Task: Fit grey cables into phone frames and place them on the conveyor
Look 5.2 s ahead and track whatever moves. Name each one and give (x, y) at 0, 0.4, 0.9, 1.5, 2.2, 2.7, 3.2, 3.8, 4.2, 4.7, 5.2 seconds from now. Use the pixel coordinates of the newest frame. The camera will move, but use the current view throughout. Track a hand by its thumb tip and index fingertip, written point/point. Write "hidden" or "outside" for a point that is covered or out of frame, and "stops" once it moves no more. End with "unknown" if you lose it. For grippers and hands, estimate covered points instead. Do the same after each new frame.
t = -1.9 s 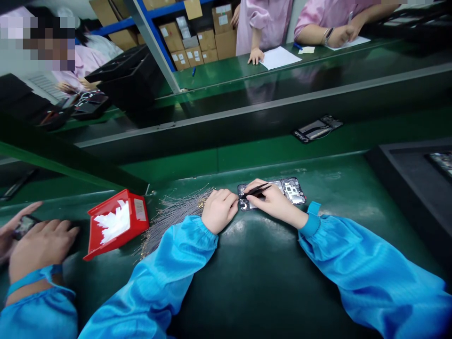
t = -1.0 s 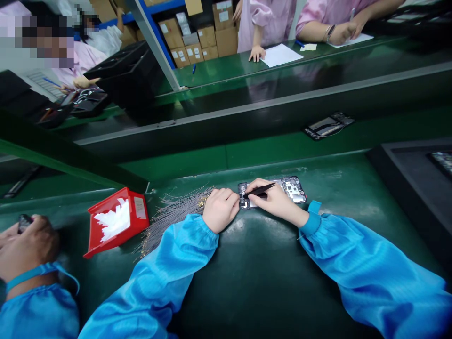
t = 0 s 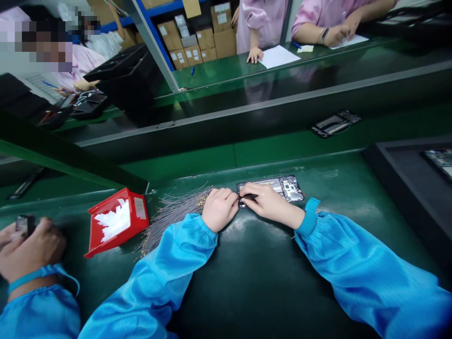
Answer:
black tweezers: (250, 197) (299, 172) (289, 202) (287, 197) (285, 198) (284, 210) (280, 198) (268, 193) (270, 193) (265, 191) (268, 190)
black and silver phone frame: (270, 191) (268, 191) (240, 194) stops
left hand: (238, 199)/(236, 202) (239, 209)/(238, 211) (249, 214)/(245, 215) (255, 207)/(252, 210) (257, 208)/(253, 211) (257, 208)/(254, 211) (257, 204)/(255, 206) (257, 206)/(260, 206) (256, 211)/(262, 212) (256, 212)/(262, 211) (245, 208)/(254, 209)
right hand: (244, 199)/(241, 200) (292, 176)/(293, 181) (276, 204)/(273, 203) (276, 202)/(274, 201) (275, 204)/(273, 203) (274, 212)/(271, 212) (273, 203)/(266, 198) (265, 204)/(260, 193) stops

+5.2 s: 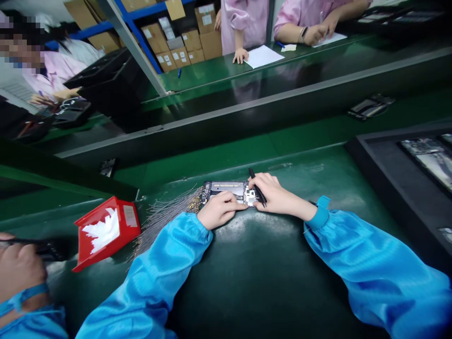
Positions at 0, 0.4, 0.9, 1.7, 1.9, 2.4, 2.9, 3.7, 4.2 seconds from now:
black tweezers: (258, 188) (256, 188) (254, 187) (246, 187) (246, 187) (246, 187) (245, 188) (243, 185) (254, 177)
black and silver phone frame: (230, 193) (229, 193) (228, 193) (225, 193) (224, 192) (223, 193) (224, 194) (224, 194) (235, 179)
left hand: (236, 208)/(246, 208) (235, 207)/(245, 208) (233, 207)/(243, 209) (235, 208)/(240, 210) (236, 206)/(238, 208) (236, 204)/(238, 206) (236, 203)/(239, 205) (233, 208)/(239, 206) (231, 204)/(236, 203)
right hand: (257, 202)/(250, 190) (254, 203)/(249, 190) (253, 203)/(248, 190) (245, 202)/(243, 189) (244, 202)/(241, 191) (242, 203)/(243, 190) (243, 201)/(242, 191) (239, 199)/(240, 189) (252, 189)/(251, 177)

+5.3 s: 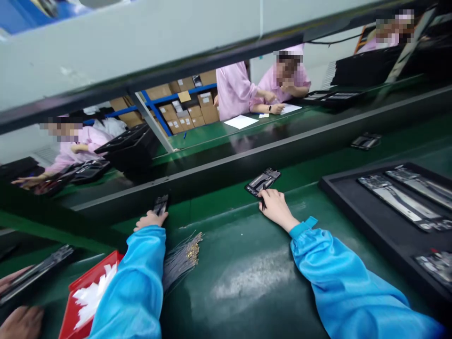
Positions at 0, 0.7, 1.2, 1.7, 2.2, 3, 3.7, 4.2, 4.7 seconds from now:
black tweezers: (262, 201) (243, 232) (238, 249) (242, 246) (242, 229) stops
black and silver phone frame: (263, 182) (275, 180) stops
black and silver phone frame: hidden (247, 230) (255, 239) (256, 236) (241, 234) stops
right hand: (263, 203)/(261, 197) (240, 249)/(238, 234) (237, 257)/(235, 252) (241, 247)/(235, 246) (234, 231)/(234, 237) (235, 235)/(234, 238) stops

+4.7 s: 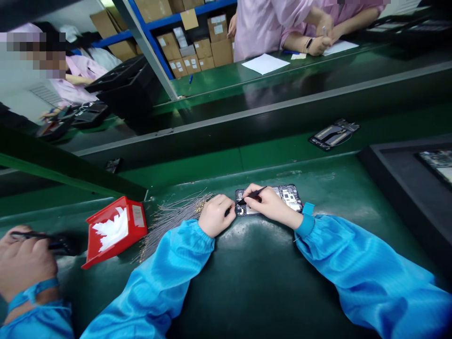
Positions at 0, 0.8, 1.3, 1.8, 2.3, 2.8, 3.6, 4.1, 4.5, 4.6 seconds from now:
black tweezers: (254, 195) (247, 203) (304, 193) (290, 205) (290, 206) (287, 214) (272, 199) (271, 197) stops
black and silver phone frame: (268, 201) (268, 200) (264, 199) (242, 196) stops
left hand: (233, 207)/(234, 210) (232, 207)/(232, 210) (244, 220)/(245, 220) (258, 214)/(255, 215) (261, 213)/(258, 216) (261, 214)/(258, 216) (260, 209)/(259, 210) (258, 217)/(263, 215) stops
right hand: (246, 199)/(244, 200) (241, 208)/(241, 210) (295, 193)/(296, 199) (278, 209)/(274, 206) (275, 210)/(273, 211) (275, 214)/(272, 217) (268, 209)/(261, 197) stops

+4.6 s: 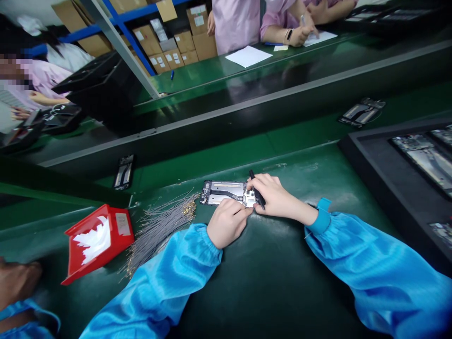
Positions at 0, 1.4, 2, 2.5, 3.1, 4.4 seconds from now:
black tweezers: (257, 190) (255, 188) (254, 188) (252, 187) (247, 186) (246, 189)
black and silver phone frame: (229, 194) (225, 195) (225, 195) (223, 196) (219, 195) (216, 197)
left hand: (247, 215)/(253, 211) (237, 209)/(246, 208) (235, 209)/(244, 208) (230, 207)/(241, 209) (231, 208)/(241, 211) (233, 202)/(237, 204)
right hand: (256, 204)/(248, 191) (254, 203)/(248, 191) (254, 203)/(248, 191) (248, 204)/(246, 189) (246, 205)/(244, 188) (241, 203)/(243, 191)

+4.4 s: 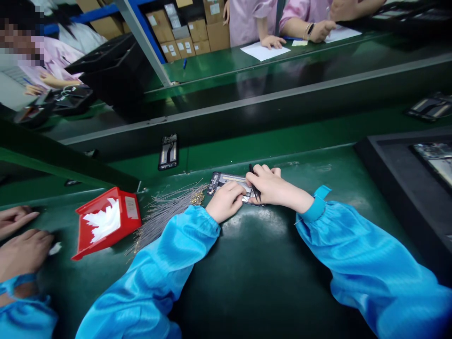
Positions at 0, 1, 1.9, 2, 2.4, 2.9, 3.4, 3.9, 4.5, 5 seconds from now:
black tweezers: (254, 185) (253, 183) (271, 160) (272, 159) (266, 164) (249, 184) (246, 188) (253, 174) stops
black and silver phone frame: (235, 186) (237, 187) (304, 118) stops
black and silver phone frame: (168, 152) (168, 152) (186, 149) (187, 148) (220, 149) (264, 169) (278, 179) (277, 177) stops
left hand: (241, 196)/(245, 198) (238, 202)/(242, 205) (205, 165)/(197, 158) (204, 163)/(197, 158) (225, 178)/(223, 167) (203, 190)/(202, 182) (231, 186)/(231, 187) (235, 187)/(236, 189) stops
right hand: (249, 198)/(251, 186) (248, 196)/(250, 185) (271, 159)/(268, 154) (270, 160)/(267, 156) (261, 167)/(260, 160) (242, 195)/(243, 185) (241, 194)/(241, 186) (244, 178)/(242, 182) stops

